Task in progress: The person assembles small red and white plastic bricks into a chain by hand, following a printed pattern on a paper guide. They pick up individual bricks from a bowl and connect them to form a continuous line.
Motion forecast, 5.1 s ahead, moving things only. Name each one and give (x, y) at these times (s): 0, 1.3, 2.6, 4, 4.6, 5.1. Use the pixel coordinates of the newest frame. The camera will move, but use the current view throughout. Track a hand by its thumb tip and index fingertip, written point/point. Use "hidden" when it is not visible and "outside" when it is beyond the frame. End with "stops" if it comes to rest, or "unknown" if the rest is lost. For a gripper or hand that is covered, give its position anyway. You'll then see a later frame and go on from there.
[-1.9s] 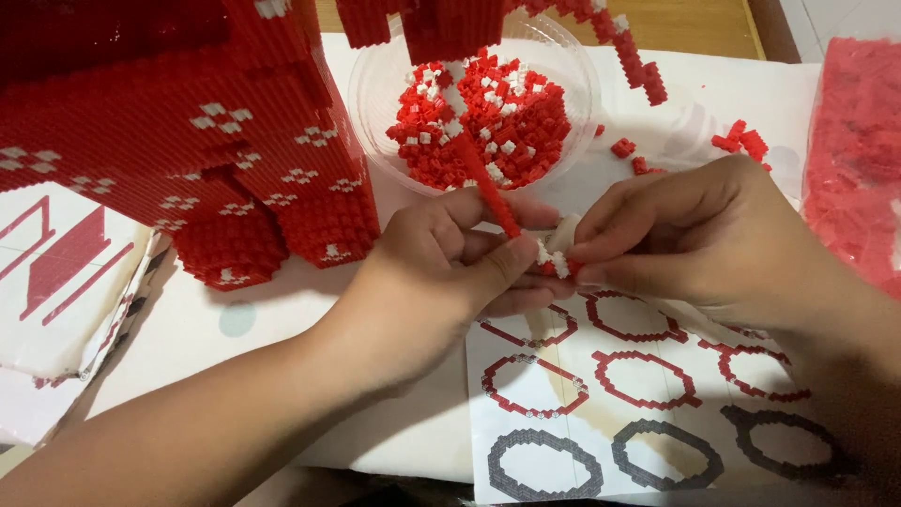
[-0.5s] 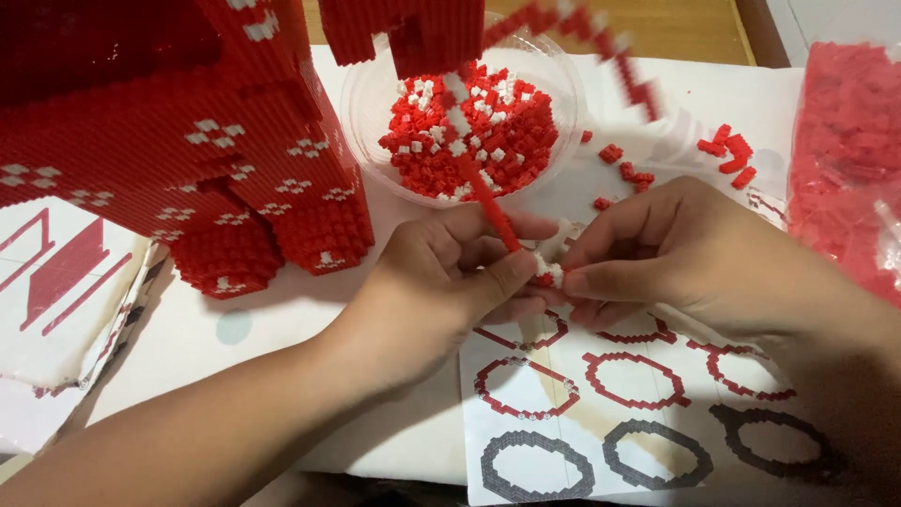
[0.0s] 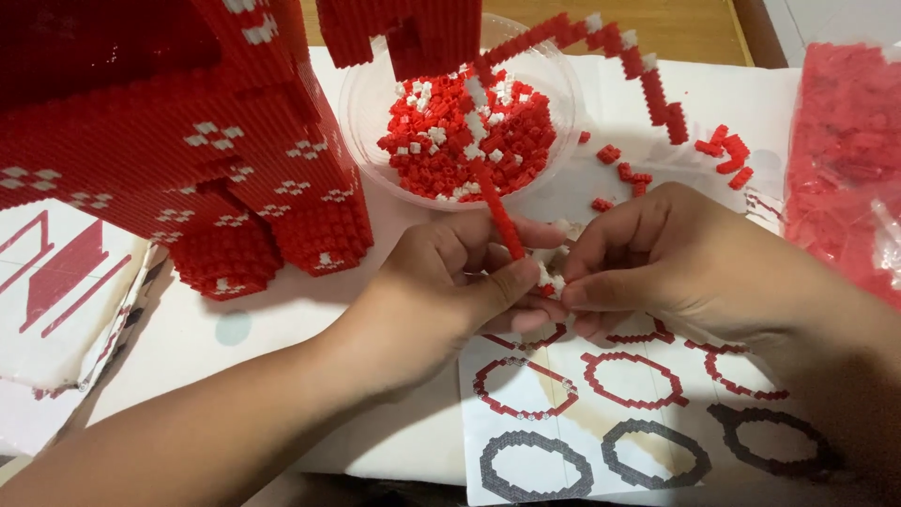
red and white brick chain: (477, 163) (343, 351) (307, 345) (312, 339) stops
small white hammer: (570, 234) (570, 234) (629, 387) (617, 422) (652, 380) (642, 366)
left hand: (536, 268)/(559, 242) (494, 432)/(487, 416) (455, 412)/(438, 412) (452, 409)/(442, 413) (450, 414)/(439, 410) (451, 407)/(434, 408)
right hand: (568, 296)/(570, 301) (554, 407)/(541, 400) (688, 413)/(698, 401) (651, 454)/(680, 440) (707, 417)/(734, 423) (713, 397)/(730, 411)

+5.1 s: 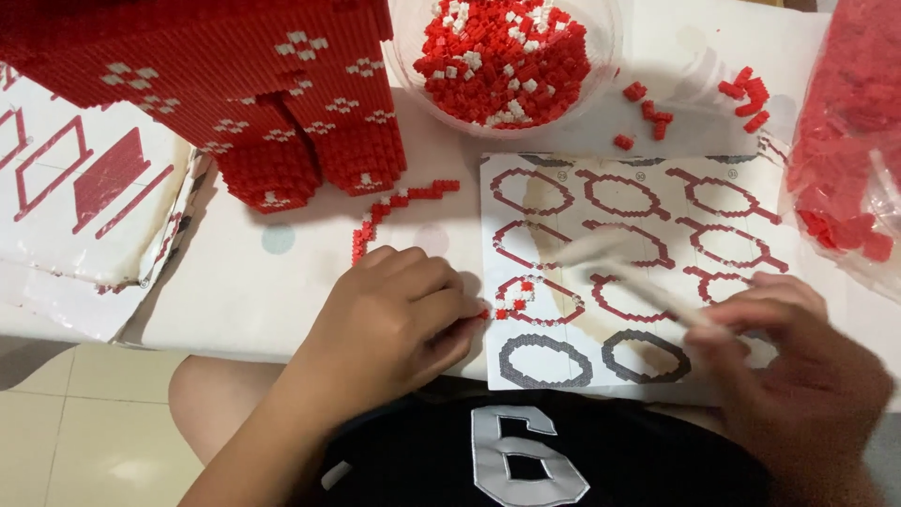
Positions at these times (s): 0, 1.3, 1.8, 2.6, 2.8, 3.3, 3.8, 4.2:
red and white brick chain: (359, 249) (346, 263) (343, 262) (339, 265) (338, 269) (353, 238) (377, 256) (413, 358)
small white hammer: (645, 287) (646, 218) stops
left hand: (480, 313)/(467, 312) (502, 325)/(485, 315) (497, 321)/(479, 319) (493, 329)/(475, 323) (494, 329)/(476, 323) (451, 322)/(441, 308) (479, 365)/(461, 332) (401, 255)/(406, 220)
right hand: (701, 315)/(714, 326) (553, 341)/(517, 307) (552, 338)/(508, 310) (614, 290)/(589, 247) (609, 301)/(586, 272) (592, 311)/(585, 280) stops

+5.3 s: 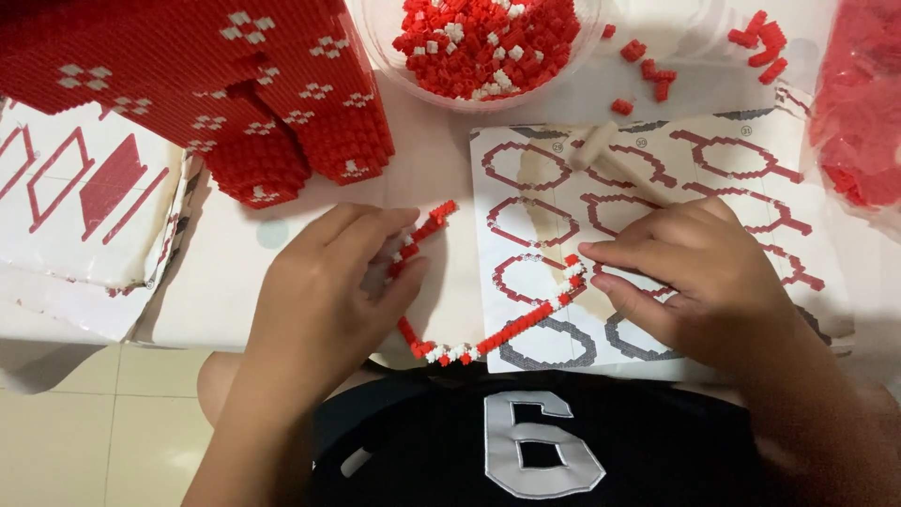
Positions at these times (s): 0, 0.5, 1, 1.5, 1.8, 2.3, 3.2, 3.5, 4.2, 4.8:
red and white brick chain: (421, 348) (406, 348) (405, 357) (403, 357) (405, 354) (408, 355) (395, 363) (402, 367) stops
small red brick: hidden hidden hidden hidden hidden hidden hidden (470, 200) (461, 213) (450, 235)
left hand: (414, 260)/(413, 218) (413, 241)/(418, 216) (417, 252)/(417, 226) (418, 249)/(415, 221) (426, 245)/(423, 222) (426, 249)/(421, 221) (413, 257)/(418, 226) (429, 253)/(434, 232) stops
right hand: (595, 281)/(591, 257) (599, 268)/(597, 250) (513, 16)/(533, 11) outside outside (743, 49)/(773, 30) (498, 235)/(506, 226) (470, 207)/(454, 205) (470, 217)/(465, 212) (461, 234)/(478, 242)

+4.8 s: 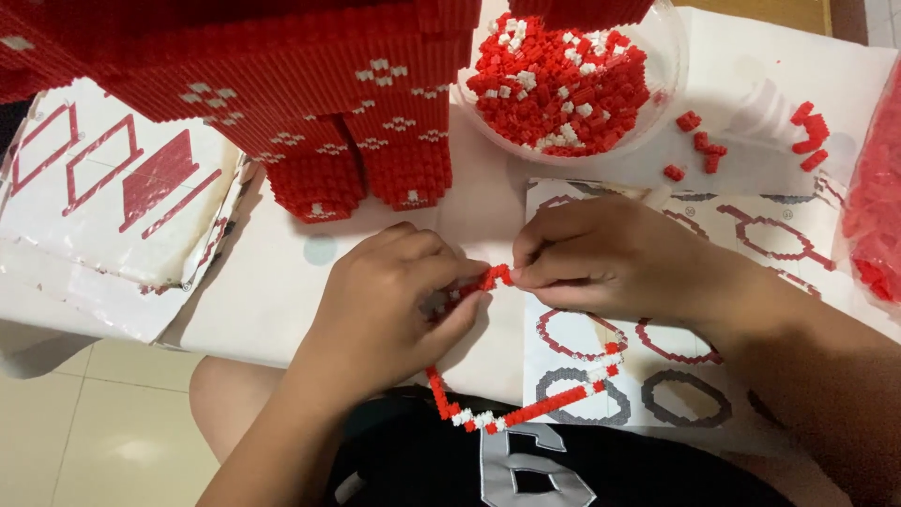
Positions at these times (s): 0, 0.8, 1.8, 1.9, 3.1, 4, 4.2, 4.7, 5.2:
right hand: (518, 278)/(535, 288) (533, 278)/(550, 290) (532, 278)/(543, 290) (534, 271)/(544, 288) (540, 284)/(550, 285) (524, 273)/(532, 284) (538, 280)/(526, 290) (529, 288)/(545, 291) (578, 243)/(538, 252)

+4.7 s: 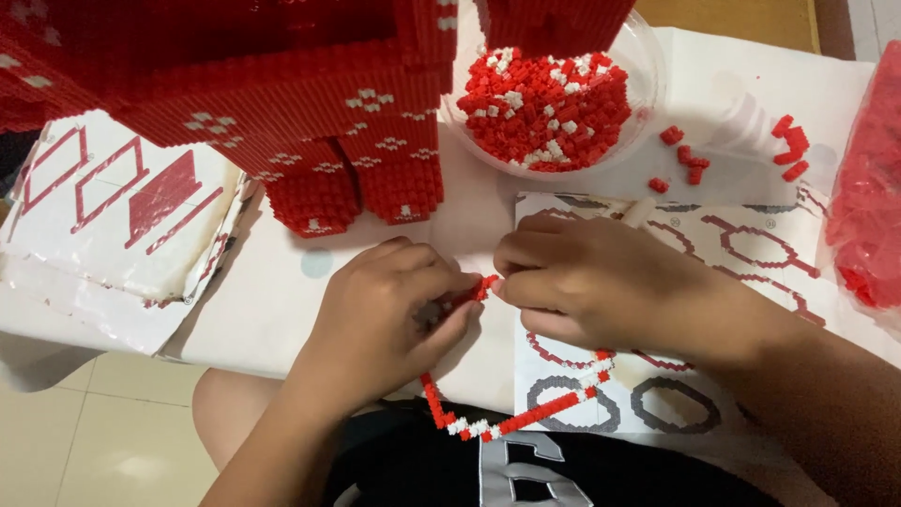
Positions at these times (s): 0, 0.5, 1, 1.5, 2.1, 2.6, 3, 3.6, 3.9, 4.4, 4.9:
left hand: (469, 303)/(470, 290) (468, 298)/(467, 283) (470, 296)/(471, 278) (473, 297)/(474, 278) (479, 296)/(486, 277) (479, 301)/(482, 275) (478, 301)/(478, 277) stops
right hand: (518, 298)/(533, 301) (565, 254)/(527, 263) (555, 338)/(586, 300) (553, 327)/(582, 301) (612, 192)/(616, 235) (685, 132)/(697, 161) (642, 344)/(632, 342) (670, 194)/(668, 192) (746, 92)/(719, 90) (595, 115)/(586, 135) (547, 120)/(551, 125)

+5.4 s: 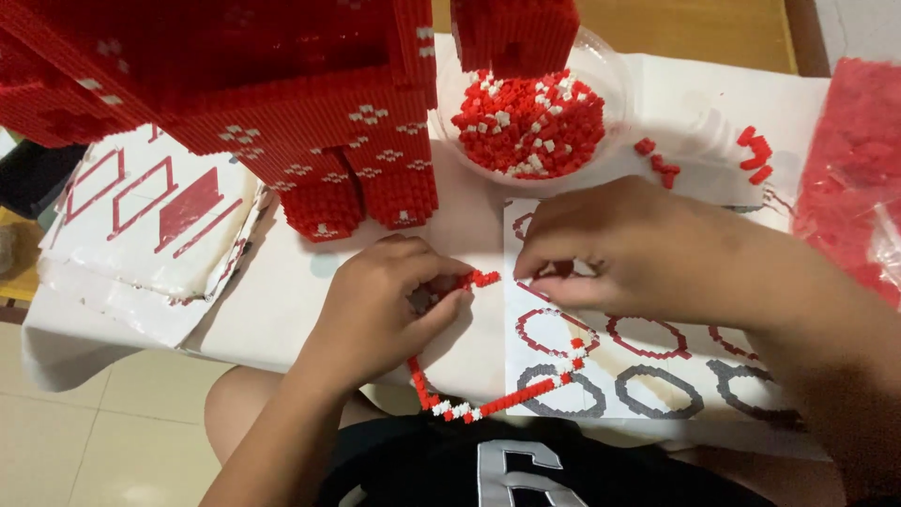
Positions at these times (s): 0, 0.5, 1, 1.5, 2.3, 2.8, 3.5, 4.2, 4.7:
red and white brick chain: (428, 401) (430, 403) (430, 414) (431, 413) (429, 413) (449, 416) stops
tiny red brick: (524, 282) (516, 286) (514, 277) (515, 279) (514, 281) (507, 280) (501, 277) stops
right hand: (537, 290)/(533, 290) (523, 297)/(507, 288) (526, 284)/(509, 276) (524, 285)/(511, 287) (523, 285)/(512, 286) (513, 286)/(508, 284) (506, 282)/(502, 282) (516, 290)/(505, 280) (684, 286)/(702, 281)

